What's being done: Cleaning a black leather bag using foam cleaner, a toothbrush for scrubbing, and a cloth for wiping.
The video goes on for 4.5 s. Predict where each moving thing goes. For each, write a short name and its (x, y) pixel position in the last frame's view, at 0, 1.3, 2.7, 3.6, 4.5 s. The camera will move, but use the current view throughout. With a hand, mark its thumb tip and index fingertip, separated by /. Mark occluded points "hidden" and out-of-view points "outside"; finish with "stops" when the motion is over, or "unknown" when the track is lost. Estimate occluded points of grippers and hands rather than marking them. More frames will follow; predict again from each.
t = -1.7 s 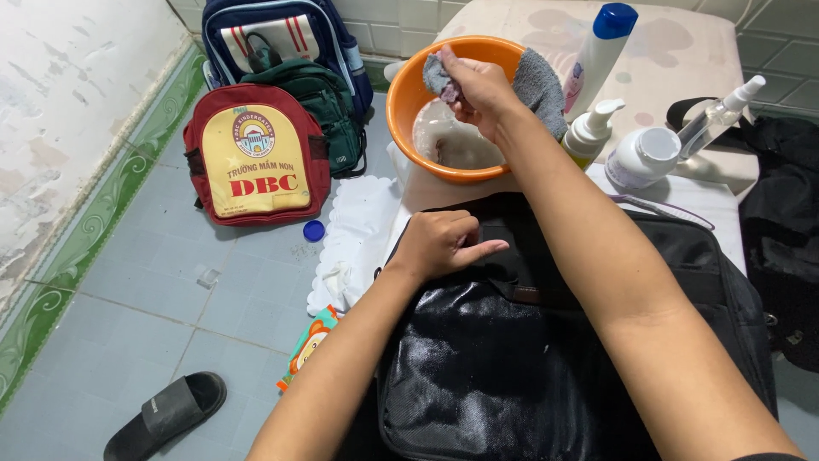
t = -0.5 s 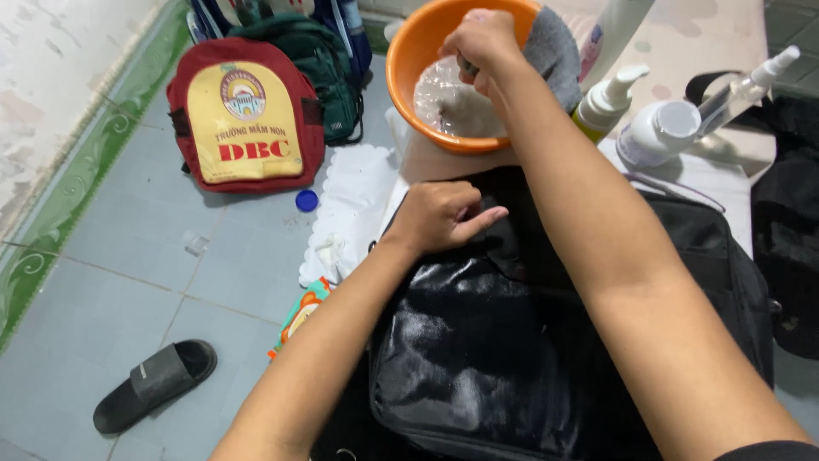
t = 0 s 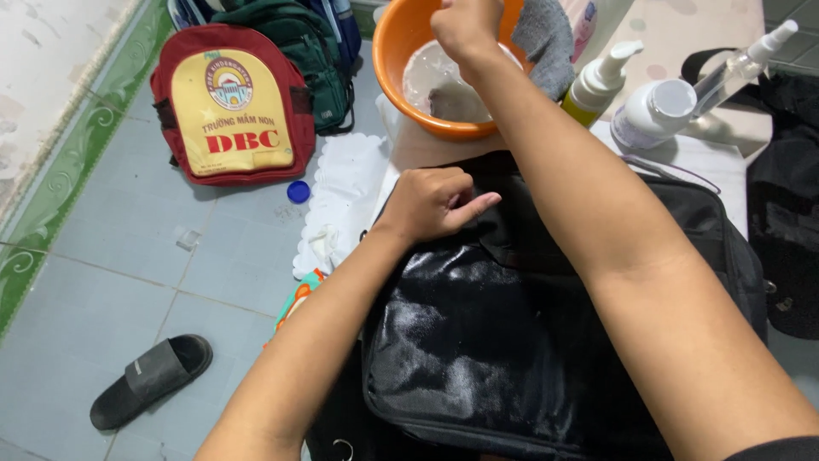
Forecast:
small gray and lilac cloth: hidden (748, 316) (637, 299) (396, 314) (588, 409)
left hand: (491, 195)/(455, 206) (489, 192)/(465, 199) (488, 180)/(502, 160) (489, 184)/(481, 181) (484, 193)/(488, 175)
right hand: (453, 26)/(443, 21) (730, 303)/(766, 273) (644, 314)/(643, 314) (396, 316)/(400, 314) (606, 437)/(586, 418)

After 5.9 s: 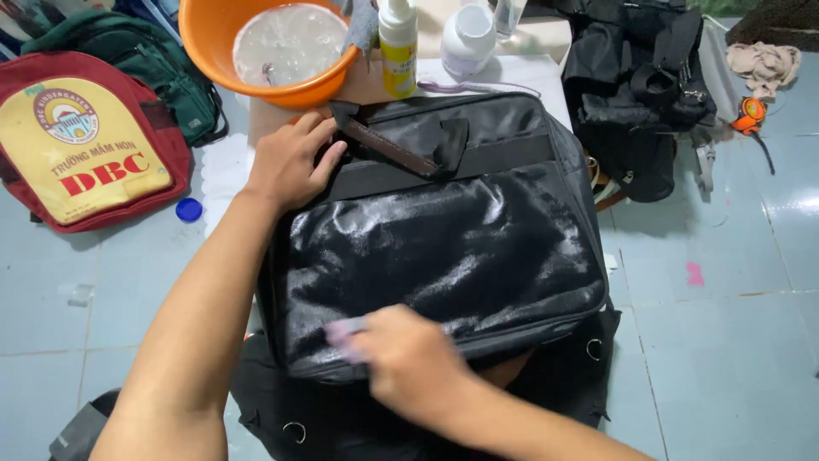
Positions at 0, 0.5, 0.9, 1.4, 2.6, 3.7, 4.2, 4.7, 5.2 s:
small gray and lilac cloth: (346, 337) (324, 278) (565, 239) (302, 264) (297, 355) (320, 233) (379, 334) (466, 199) (475, 234)
right hand: (372, 352)/(342, 344) (354, 296)/(323, 290) (580, 254)/(579, 225) (332, 267)/(304, 264) (295, 354)/(303, 341) (323, 217)/(329, 224) (390, 329)/(372, 327) (476, 211)/(471, 201) (490, 222)/(485, 216)

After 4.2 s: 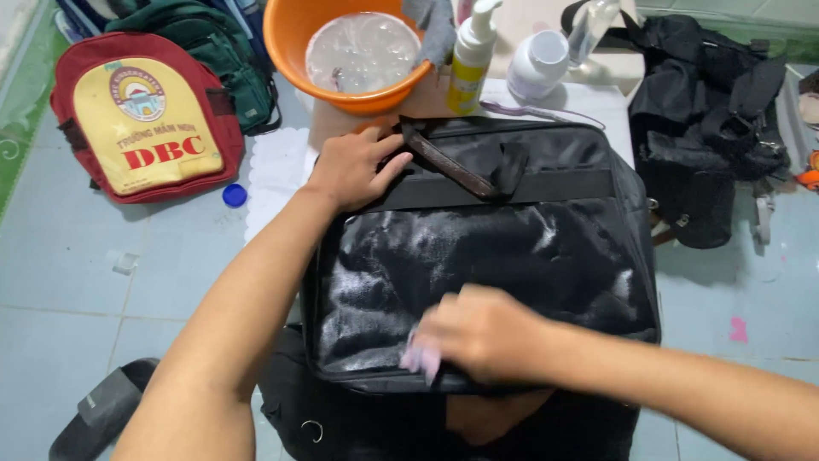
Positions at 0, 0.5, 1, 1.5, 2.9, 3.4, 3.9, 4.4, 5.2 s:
small gray and lilac cloth: (421, 355) (521, 230) (523, 266) (574, 212) (574, 246) (440, 197) (354, 23) (350, 23) (344, 23)
right hand: (432, 351)/(414, 347) (530, 244)/(525, 233) (541, 257)/(536, 250) (573, 222)/(574, 191) (568, 255)/(579, 227) (444, 184)/(420, 172) (330, 10)/outside (377, 88)/(368, 73) (323, 32)/(330, 32)

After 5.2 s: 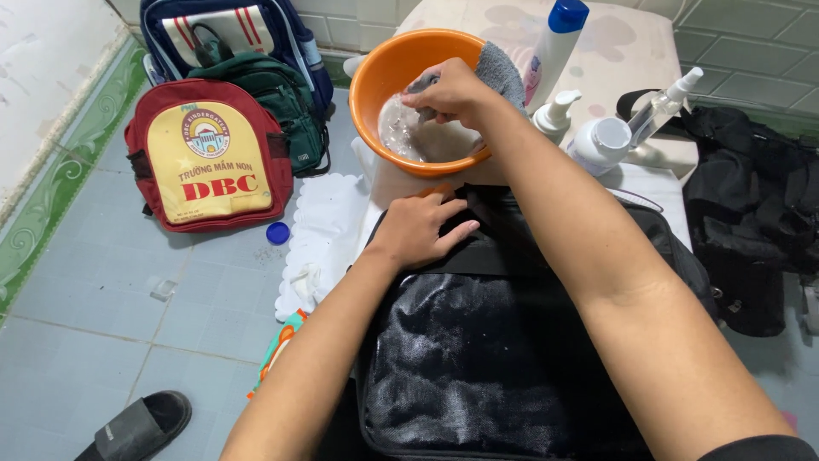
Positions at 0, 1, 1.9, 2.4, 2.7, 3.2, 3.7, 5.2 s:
small gray and lilac cloth: (422, 95) (426, 61) (398, 69) (400, 77) (399, 78) (372, 97) (676, 277) (574, 401)
right hand: (402, 101)/(408, 100) (426, 86)/(420, 83) (402, 80)/(401, 85) (413, 90)/(411, 100) (408, 81)/(408, 96) (387, 99)/(376, 96) (657, 297)/(666, 242) (562, 408)/(565, 417)

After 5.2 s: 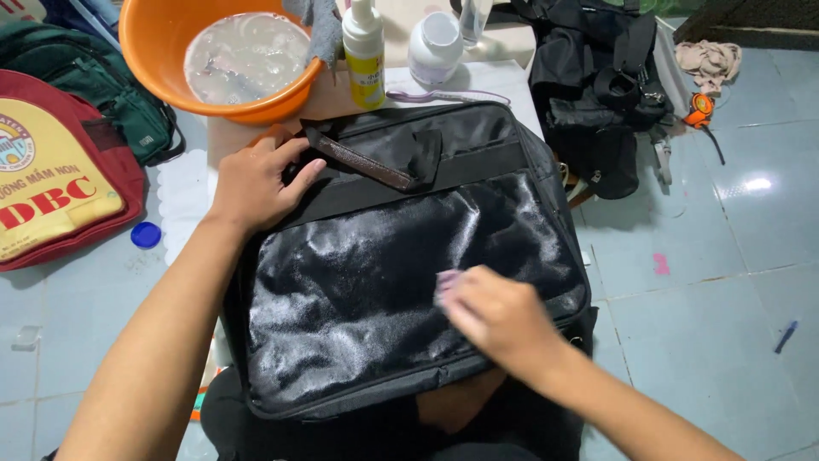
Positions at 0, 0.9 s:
small gray and lilac cloth: (448, 287) (379, 278)
right hand: (439, 297)/(443, 304) (374, 291)/(367, 278)

